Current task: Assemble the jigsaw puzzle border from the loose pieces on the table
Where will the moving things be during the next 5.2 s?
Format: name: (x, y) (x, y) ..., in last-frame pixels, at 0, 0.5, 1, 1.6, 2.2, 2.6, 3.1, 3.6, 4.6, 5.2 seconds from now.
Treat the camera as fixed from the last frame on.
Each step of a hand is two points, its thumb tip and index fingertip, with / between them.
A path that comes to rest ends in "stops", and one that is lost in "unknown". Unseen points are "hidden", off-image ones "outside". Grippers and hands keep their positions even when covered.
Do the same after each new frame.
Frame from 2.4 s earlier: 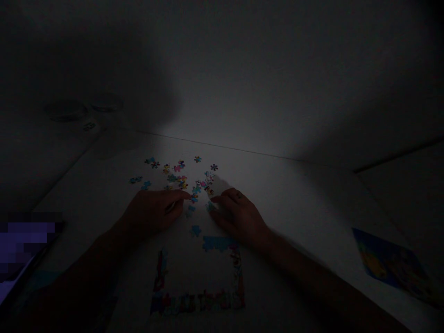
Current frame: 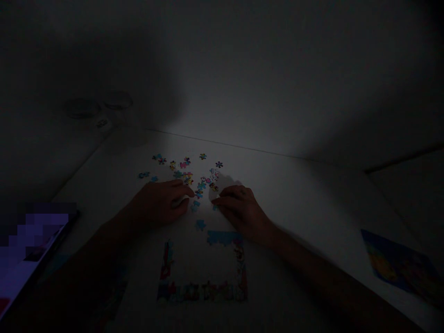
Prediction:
left hand: (186, 201)/(192, 197) (191, 213)/(196, 206) (187, 218)/(196, 205) (189, 218)/(194, 211) (190, 202)/(199, 192) (171, 183)/(178, 181) (161, 170)/(168, 167) (128, 217)/(150, 207) (146, 201)/(153, 186) (147, 190)/(151, 177)
right hand: (221, 208)/(212, 204) (224, 206)/(212, 203) (222, 209)/(212, 204) (221, 219)/(212, 216) (223, 204)/(217, 191) (223, 206)/(216, 196) stops

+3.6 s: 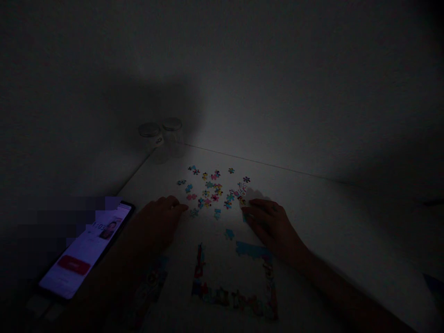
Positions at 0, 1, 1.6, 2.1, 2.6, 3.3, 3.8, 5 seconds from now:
left hand: (171, 217)/(185, 211) (185, 205)/(189, 193) (186, 195)/(188, 185) (183, 196)/(185, 187) (179, 200)/(187, 191) (175, 203)/(185, 194) (175, 200)/(183, 191) (176, 200)/(182, 190)
right hand: (249, 220)/(242, 211) (251, 220)/(244, 210) (251, 220)/(243, 210) (247, 210)/(239, 203) (213, 191)/(207, 185) (232, 195)/(225, 191) (204, 174)/(203, 170) (186, 173)/(191, 172)

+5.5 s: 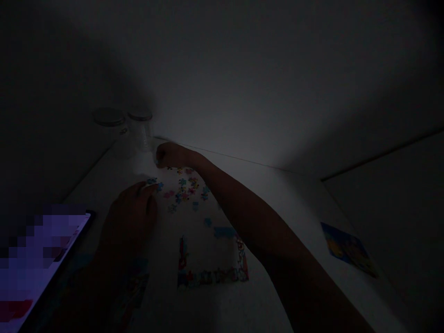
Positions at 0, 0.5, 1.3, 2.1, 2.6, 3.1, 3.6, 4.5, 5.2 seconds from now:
blue puzzle piece with dark markings: (158, 164) (201, 228) (209, 221) (204, 221) (204, 222) (202, 220) (202, 222) (203, 218) (203, 222)
plain blue puzzle piece: (207, 222) hidden hidden (199, 223) (199, 223) (198, 221) hidden hidden hidden
left hand: (152, 198)/(155, 187) (182, 215)/(187, 212) (193, 227)/(196, 219) (199, 224)/(202, 219) (198, 225)/(202, 218) (198, 222)/(199, 217) (196, 222)/(198, 221) (198, 223)/(202, 215) (197, 224)/(201, 216)
right hand: (160, 166)/(160, 164) (207, 225)/(201, 227) (214, 225)/(208, 220) (210, 225)/(203, 220) (209, 225)/(205, 221) (208, 224)/(203, 219) (213, 226)/(210, 227) (205, 221)/(207, 217) (207, 227)/(200, 218)

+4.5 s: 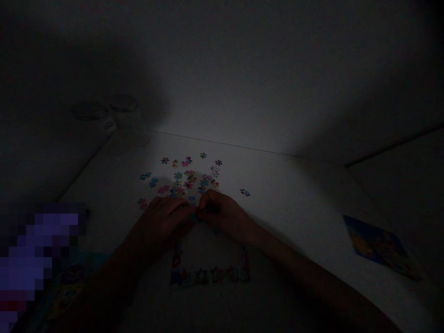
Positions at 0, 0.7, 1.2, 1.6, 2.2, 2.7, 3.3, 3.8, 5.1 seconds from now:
left hand: (190, 219)/(195, 210) (190, 220)/(196, 211) (188, 226)/(194, 224) (190, 230)/(194, 225) (190, 226)/(196, 220) (189, 221)/(193, 215) (185, 217)/(192, 214) (186, 218)/(190, 217) (190, 221)/(193, 219)
right hand: (199, 217)/(201, 212) (203, 223)/(195, 213) (204, 219)/(196, 219) (207, 218)/(196, 220) (205, 217)/(196, 220) (206, 218)/(194, 217) (207, 220)/(197, 216) (207, 221)/(195, 216) (207, 221)/(201, 222)

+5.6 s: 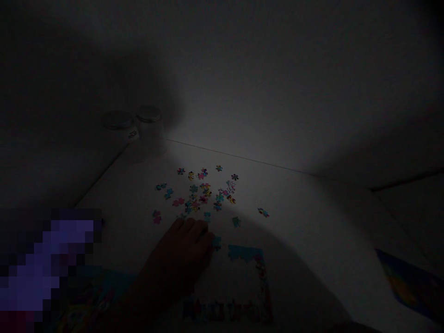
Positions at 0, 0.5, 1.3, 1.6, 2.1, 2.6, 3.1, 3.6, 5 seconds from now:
turquoise puzzle piece: (194, 189) (194, 189) (194, 189) (191, 188) (186, 192) (223, 231) (217, 243) (216, 244) hidden

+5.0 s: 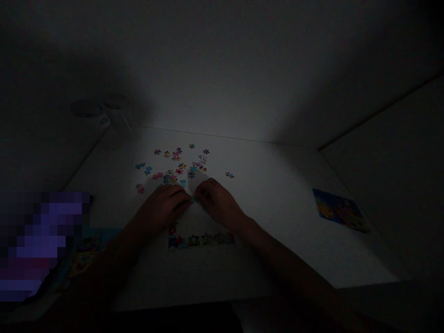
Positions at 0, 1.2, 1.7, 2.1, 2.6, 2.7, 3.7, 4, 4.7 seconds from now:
turquoise puzzle piece: hidden (201, 204) (202, 204) (201, 205) (200, 203) (197, 201) (188, 206) (188, 206) hidden
teal green puzzle piece: (208, 184) (208, 184) (208, 184) (208, 184) (208, 184) (208, 184) (208, 184) (208, 184) (183, 199)
left hand: (190, 204)/(189, 203) (200, 209)/(200, 208) (188, 217)/(201, 211) (195, 215)/(200, 213) (186, 212)/(198, 210) (182, 209)/(193, 206) (170, 195)/(178, 196) (165, 202)/(170, 203) (174, 221)/(172, 211)
right hand: (200, 193)/(198, 195) (207, 209)/(205, 206) (207, 209)/(205, 205) (207, 209)/(205, 205) (209, 207)/(206, 203) (213, 201)/(209, 198) (209, 187)/(204, 180) (209, 187)/(209, 184) (184, 198)/(178, 196)

